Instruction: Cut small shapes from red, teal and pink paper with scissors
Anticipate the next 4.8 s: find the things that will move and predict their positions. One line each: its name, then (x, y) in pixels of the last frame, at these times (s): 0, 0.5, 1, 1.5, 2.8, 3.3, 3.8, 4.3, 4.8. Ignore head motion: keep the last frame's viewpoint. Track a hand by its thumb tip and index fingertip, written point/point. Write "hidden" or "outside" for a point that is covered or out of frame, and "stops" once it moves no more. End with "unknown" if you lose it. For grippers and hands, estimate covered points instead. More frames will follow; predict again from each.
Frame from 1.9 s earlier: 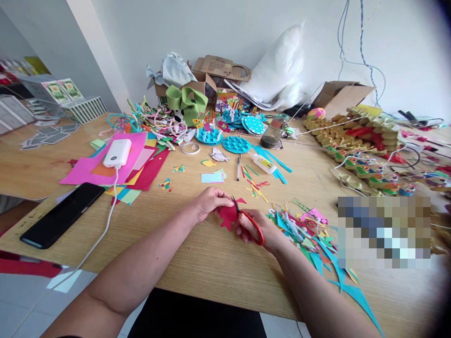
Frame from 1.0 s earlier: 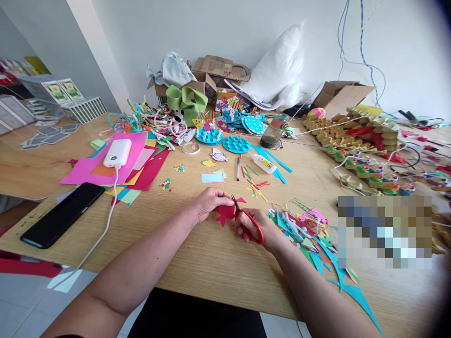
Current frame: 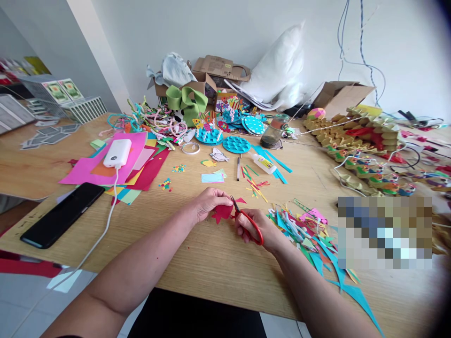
red-handled scissors: (247, 222) (247, 221) (247, 222) (247, 222) (234, 232) (252, 215) stops
red paper shape: (223, 212) (222, 212) (223, 212) (223, 210) (208, 185) (207, 177) (210, 167) (207, 164) (207, 164)
red paper offcut: hidden hidden hidden hidden (234, 205) (238, 210) (243, 214) (248, 219) (248, 219)
left hand: (235, 204)/(232, 204) (235, 205)/(231, 205) (236, 205)/(233, 205) (236, 204)/(233, 205) (212, 175)/(211, 177) (205, 173)/(203, 174) (206, 167)/(205, 169) (205, 173)/(207, 166) (206, 182)/(206, 175)
right hand: (234, 216)/(240, 230) (233, 217)/(238, 230) (235, 215)/(240, 228) (234, 215)/(239, 228) (224, 230)/(228, 222) (244, 207)/(253, 215) (244, 206)/(250, 213) (248, 205)/(252, 210) (248, 206)/(252, 212)

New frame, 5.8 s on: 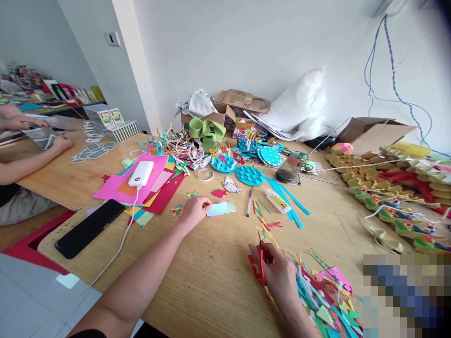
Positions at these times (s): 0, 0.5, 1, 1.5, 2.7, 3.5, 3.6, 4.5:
red-handled scissors: (261, 259) (266, 258) (271, 257) (264, 260) (262, 259) (249, 275) (249, 274) (265, 261)
small light teal paper rectangle: (218, 209) (217, 208) (241, 242) (245, 249) (230, 245) (230, 241) (230, 242) (250, 226)
left hand: (210, 207)/(212, 207) (211, 209)/(208, 208) (236, 245)/(230, 239) (243, 257)/(236, 250) (236, 245)/(233, 246) (234, 241)/(229, 237) (234, 240)/(230, 238) (254, 233)/(250, 231)
right hand: (253, 247)/(258, 256) (254, 245)/(258, 250) (252, 246)/(257, 246) (247, 253)/(252, 252) (244, 254)/(248, 252) (230, 263)/(240, 275) (230, 263)/(241, 276) (254, 241)/(249, 257)

